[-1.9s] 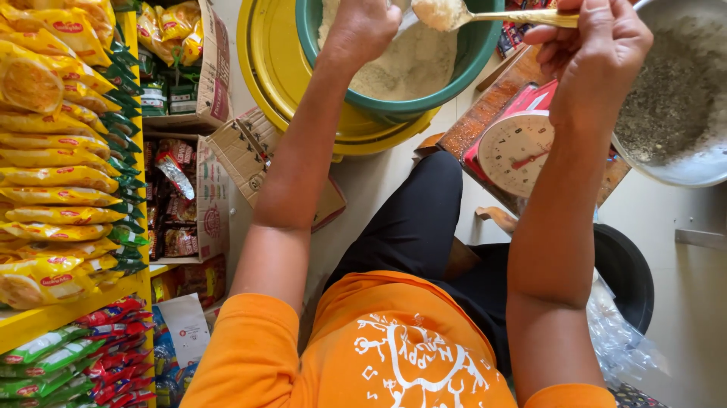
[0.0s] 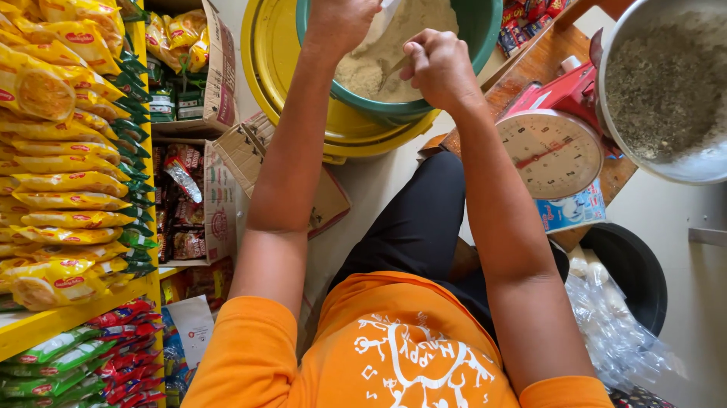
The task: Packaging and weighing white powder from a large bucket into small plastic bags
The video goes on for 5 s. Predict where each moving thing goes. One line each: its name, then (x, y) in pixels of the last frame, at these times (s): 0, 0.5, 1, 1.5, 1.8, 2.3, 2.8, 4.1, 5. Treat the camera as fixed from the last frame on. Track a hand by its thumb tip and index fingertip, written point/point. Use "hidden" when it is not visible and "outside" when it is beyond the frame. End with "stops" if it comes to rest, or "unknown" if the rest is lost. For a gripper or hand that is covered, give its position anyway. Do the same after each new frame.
gold metal spoon: (398, 67) (444, 62) (447, 1) (466, 19) (477, 29) (494, 44) hidden (483, 69) (493, 61)
small clear plastic bag: hidden hidden (405, 16) (415, 13) (401, 32) (397, 16) outside (381, 3) (400, 1)
right hand: (410, 44)/(401, 55) (496, 35)/(482, 43) (592, 9)/(563, 3) outside/(472, 7) outside/(484, 11) (522, 44)/(508, 37) (416, 68)/(404, 66) (530, 67)/(508, 66) (551, 75)/(532, 68)

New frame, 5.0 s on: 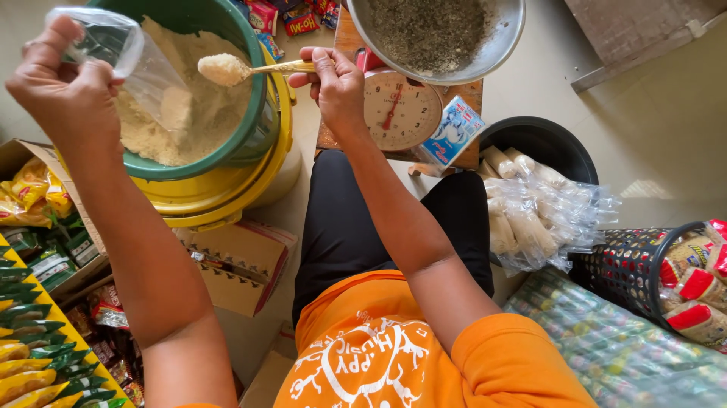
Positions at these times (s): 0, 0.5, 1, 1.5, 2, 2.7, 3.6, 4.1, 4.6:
gold metal spoon: (264, 69) (266, 51) (226, 30) (147, 43) (209, 63) (276, 85) (217, 109) (228, 97) (210, 126)
small clear plastic bag: (141, 68) (164, 87) (178, 79) (173, 92) (168, 90) (131, 116) (143, 111) (142, 115) (137, 116)
left hand: (101, 70)/(85, 26) (128, 77)/(120, 90) (162, 67)/(150, 81) (139, 69)/(128, 89) (132, 75)/(104, 88) (106, 99)/(87, 114) (97, 88)/(77, 115) (91, 82)/(79, 118) (86, 90)/(62, 118)
right hand: (317, 52)/(301, 55) (330, 35)/(313, 37) outside/(272, 7) (187, 4)/(192, 45) (163, 33)/(166, 51) (329, 116)/(317, 96) (269, 144)/(260, 124) (275, 130)/(264, 111) (260, 142)/(248, 127)

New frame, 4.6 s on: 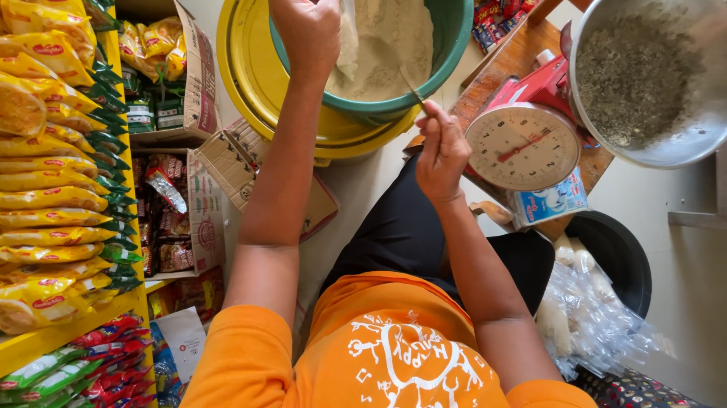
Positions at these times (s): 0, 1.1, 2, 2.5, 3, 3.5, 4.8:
gold metal spoon: (407, 82) hidden (396, 67) (432, 54) (456, 51) (463, 52) (477, 49)
small clear plastic bag: (348, 39) outside outside outside outside outside outside
left hand: outside/(298, 8) outside outside outside outside outside outside
right hand: (439, 120)/(436, 101) (411, 2)/outside (402, 30)/(408, 57) (492, 39)/(463, 45) (519, 54)/(493, 54) (531, 52)/(499, 52) (566, 50)/(519, 52)

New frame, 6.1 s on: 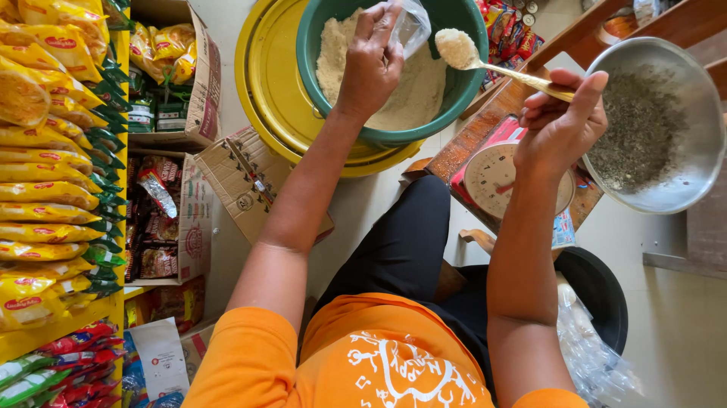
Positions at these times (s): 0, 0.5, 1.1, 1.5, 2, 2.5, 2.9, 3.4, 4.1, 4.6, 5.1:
gold metal spoon: (505, 73) (472, 63) (437, 47) (428, 41) (433, 50) (495, 54) (456, 69) hidden hidden (434, 99) (485, 83)
left hand: (393, 43)/(397, 2) (398, 53)/(403, 8) (401, 58)/(409, 13) (396, 56)/(404, 10) (393, 55)/(402, 9) (382, 47)/(384, 1) (383, 45)/outside (383, 44)/outside (381, 45)/outside (381, 41)/outside (387, 42)/outside
right hand: (604, 83)/(550, 79) (555, 62)/(513, 64) (464, 41)/(451, 44) (442, 66)/(434, 54) (456, 73)/(444, 65) (550, 89)/(523, 79) (470, 74)/(465, 66) (430, 55)/(432, 53) (400, 85)/(415, 101) (479, 63)/(458, 78) (557, 60)/(526, 69)

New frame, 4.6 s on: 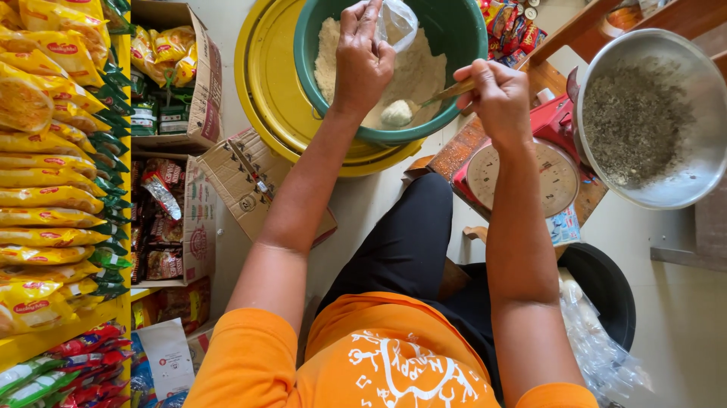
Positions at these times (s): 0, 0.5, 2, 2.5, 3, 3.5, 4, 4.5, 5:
gold metal spoon: (432, 100) (482, 82) (500, 56) (457, 44) (432, 48) (494, 71) (452, 94) (417, 113) (462, 101)
left hand: (377, 42)/outside (384, 43)/outside (399, 55)/(400, 7) (401, 58)/(403, 9) (394, 52)/(393, 11) (387, 50)/(388, 5) (383, 46)/outside (379, 48)/(384, 0) (385, 44)/outside
right hand: (476, 63)/(455, 77) (555, 58)/(524, 68) (594, 43)/(551, 50) (502, 29)/(482, 35) (462, 66)/(451, 57) (568, 72)/(538, 75) (421, 82)/(429, 89) (434, 85)/(424, 98) (532, 83)/(505, 90)

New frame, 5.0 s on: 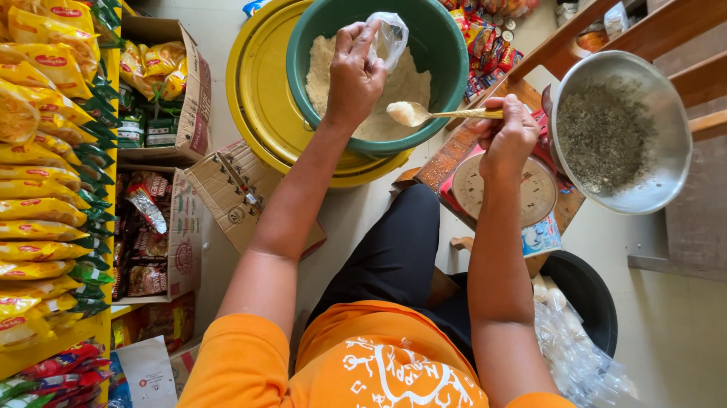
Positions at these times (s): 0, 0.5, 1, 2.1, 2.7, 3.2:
gold metal spoon: (448, 114) (462, 86) (453, 73) (455, 85) (428, 103) (407, 115)
left hand: (375, 61)/(376, 19) (382, 69)/(385, 23) (385, 71)/(387, 27) (378, 63)/(378, 20) stops
right hand: (511, 98)/(487, 104) (539, 81)/(510, 85) (517, 68)/(494, 72) (499, 92)/(482, 90) (384, 100)/(395, 113) (428, 88)/(416, 102)

